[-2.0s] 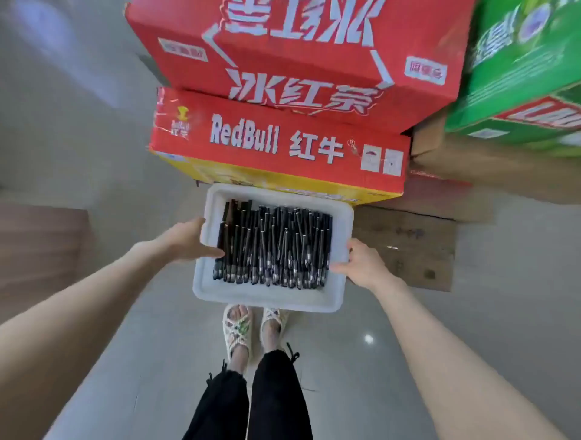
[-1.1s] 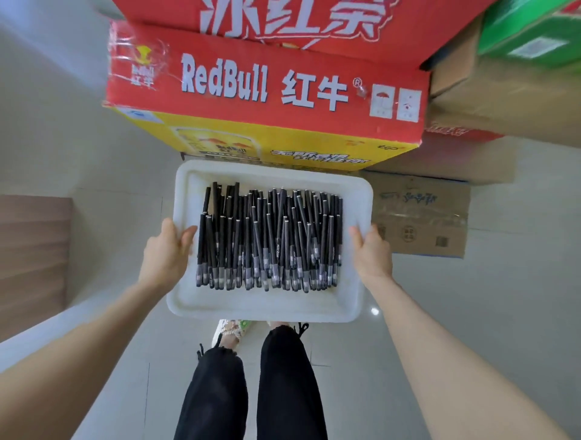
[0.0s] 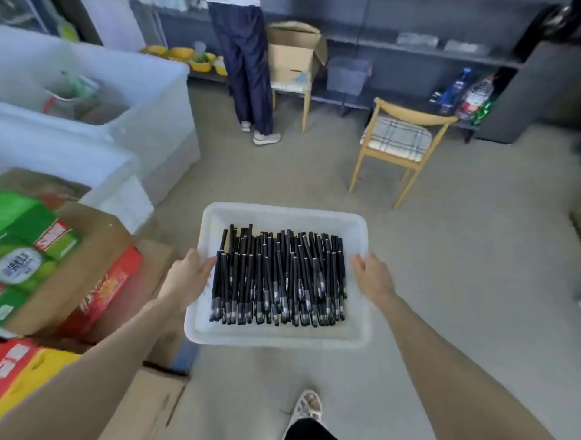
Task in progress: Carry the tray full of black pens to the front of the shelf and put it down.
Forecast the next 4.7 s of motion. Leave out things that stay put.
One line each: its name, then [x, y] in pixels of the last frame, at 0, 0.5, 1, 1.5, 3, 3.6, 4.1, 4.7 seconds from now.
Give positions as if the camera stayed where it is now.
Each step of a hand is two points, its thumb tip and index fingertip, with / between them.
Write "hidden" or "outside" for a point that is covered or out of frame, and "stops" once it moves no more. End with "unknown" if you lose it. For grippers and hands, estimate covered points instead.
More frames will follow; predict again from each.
white tray of black pens: [280, 275] [393, 238] [458, 201] [490, 158] [424, 94] [401, 103] [392, 128] [388, 134]
left hand: [213, 256]/[202, 268] [389, 171]/[376, 177] [471, 121]/[460, 128] [512, 82]/[505, 87] [436, 36]/[433, 39] [405, 44]/[401, 46] [390, 79]/[386, 81] [387, 91]/[382, 93]
right hand: [354, 252]/[360, 266] [503, 209]/[503, 225] [570, 156]/[569, 171] outside [476, 34]/[477, 42] [445, 48]/[447, 55] [428, 86]/[429, 90] [423, 97]/[424, 100]

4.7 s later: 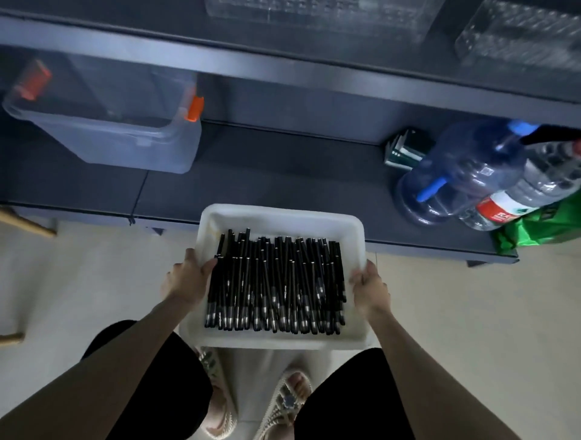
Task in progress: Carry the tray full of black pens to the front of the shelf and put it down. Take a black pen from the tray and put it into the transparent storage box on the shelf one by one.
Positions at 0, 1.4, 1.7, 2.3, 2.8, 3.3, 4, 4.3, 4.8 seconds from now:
white tray of black pens: [277, 278] [290, 251] stops
black pen: hidden [310, 263] [289, 214] [257, 20] outside outside outside stops
left hand: [213, 255]/[194, 261] [272, 271]/[265, 248] [229, 223]/[240, 221] outside outside [233, 6]/outside [224, 24]/outside [220, 130]/[201, 78] [252, 297]/[246, 263]
right hand: [356, 268]/[358, 266] [328, 229]/[332, 231] [338, 225]/[349, 223] outside outside outside outside [274, 81]/[282, 29] [290, 288]/[293, 264]

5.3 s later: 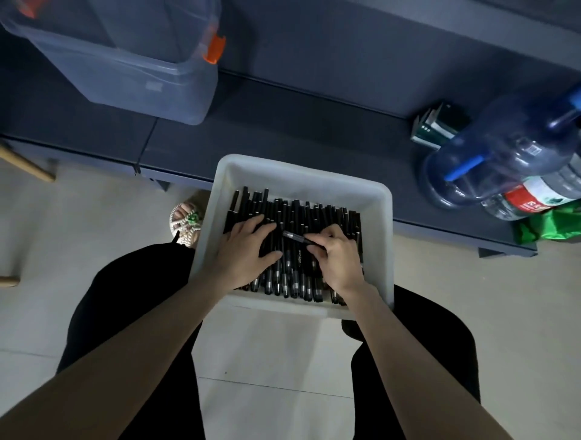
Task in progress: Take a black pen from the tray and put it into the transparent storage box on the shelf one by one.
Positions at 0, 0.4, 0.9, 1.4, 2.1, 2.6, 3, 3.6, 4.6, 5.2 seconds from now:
black pen: [306, 241] [317, 201] outside outside outside outside outside stops
left hand: [281, 248]/[275, 216] [295, 191]/[302, 183] outside outside outside outside outside [277, 75]/[268, 11] [273, 253]/[269, 226] [307, 153]/[312, 140]
right hand: [310, 243]/[304, 232] [317, 209]/[315, 199] outside unknown

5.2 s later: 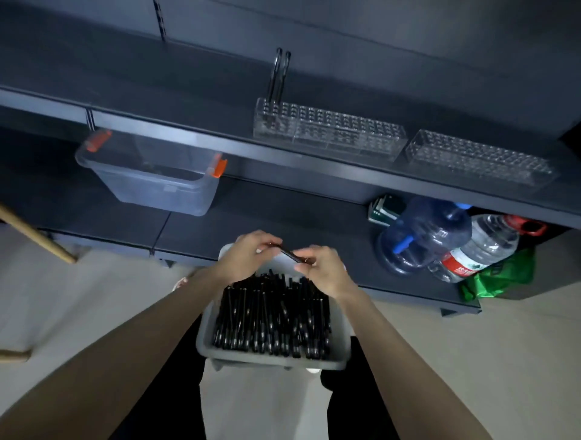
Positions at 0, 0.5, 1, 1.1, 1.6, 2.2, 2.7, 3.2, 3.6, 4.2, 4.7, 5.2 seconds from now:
black pen: [290, 254] [316, 141] [311, 67] [310, 68] [297, 81] [293, 87] stops
black pen: hidden hidden hidden hidden hidden hidden hidden hidden hidden [286, 281] [303, 177] [319, 73]
left hand: [278, 249]/[281, 240] [281, 160]/[283, 163] [274, 123]/[258, 88] [273, 126]/[261, 93] [266, 124]/[262, 97] [267, 126]/[261, 92] [263, 197]/[260, 171] [259, 311]/[254, 286] [262, 315]/[256, 297] [270, 284]/[272, 260] [280, 201]/[284, 197] [274, 129]/[257, 90]
right hand: [296, 265]/[291, 253] [328, 131]/[341, 109] [315, 40]/[334, 22] [313, 43]/[330, 24] [295, 70]/[305, 47] [291, 83]/[304, 40] [304, 194]/[311, 171] [293, 321]/[304, 302] [293, 312]/[303, 308] [303, 292]/[296, 286] [311, 178]/[317, 156] [327, 55]/[341, 24]

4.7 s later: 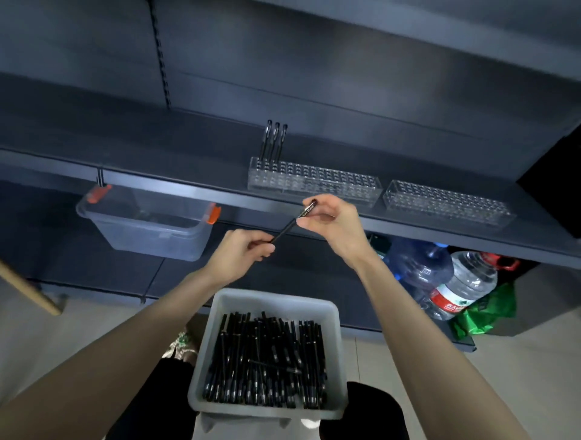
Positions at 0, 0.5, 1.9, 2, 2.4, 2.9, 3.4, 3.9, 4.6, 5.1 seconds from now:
black pen: [292, 223] [303, 136] [289, 147] stops
black pen: [275, 367] [275, 367] [275, 367] [275, 367] [275, 367] [274, 364] [288, 293] [309, 155] [298, 147] [298, 147]
left hand: [272, 246]/[276, 242] [266, 182]/[251, 151] [255, 197]/[250, 177] [255, 222]/[252, 203] [255, 343]/[253, 320] [254, 357]/[255, 348] [262, 311]/[266, 316] [263, 191]/[257, 168] [257, 175]/[259, 167] [259, 184]/[256, 165]
right hand: [300, 225]/[304, 206] [308, 126]/[318, 105] [296, 185]/[302, 167] [299, 219]/[303, 202] [285, 351]/[290, 335] [283, 367]/[287, 362] [298, 286]/[307, 271] [314, 142]/[328, 125] [299, 142]/[303, 130] [298, 160]/[310, 133]

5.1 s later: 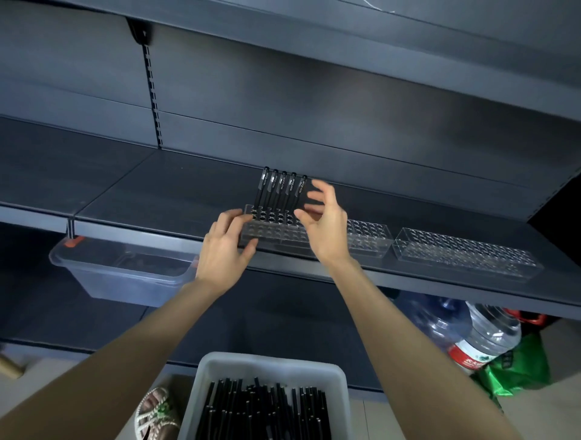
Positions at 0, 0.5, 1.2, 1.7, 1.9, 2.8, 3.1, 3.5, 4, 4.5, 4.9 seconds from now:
black pen: hidden hidden [272, 420] [288, 382] [301, 325] [316, 185] [315, 184] [309, 194] [307, 197] [307, 197] hidden
left hand: [253, 238]/[249, 216] [250, 401]/[249, 369] outside/[243, 426] [258, 388]/[261, 365] [269, 339]/[273, 327] [264, 234]/[266, 218] [263, 235]/[267, 218] [264, 234]/[266, 218] [266, 235]/[262, 217] [255, 370]/[257, 340] outside/[245, 415]
right hand: [298, 212]/[311, 182] [291, 416]/[294, 393] outside/[286, 437] [294, 393]/[295, 378] [310, 323]/[314, 314] [322, 176]/[332, 161] [322, 172]/[330, 158] [309, 189]/[316, 172] [307, 200]/[318, 172] [305, 366]/[308, 341] outside/[297, 432]

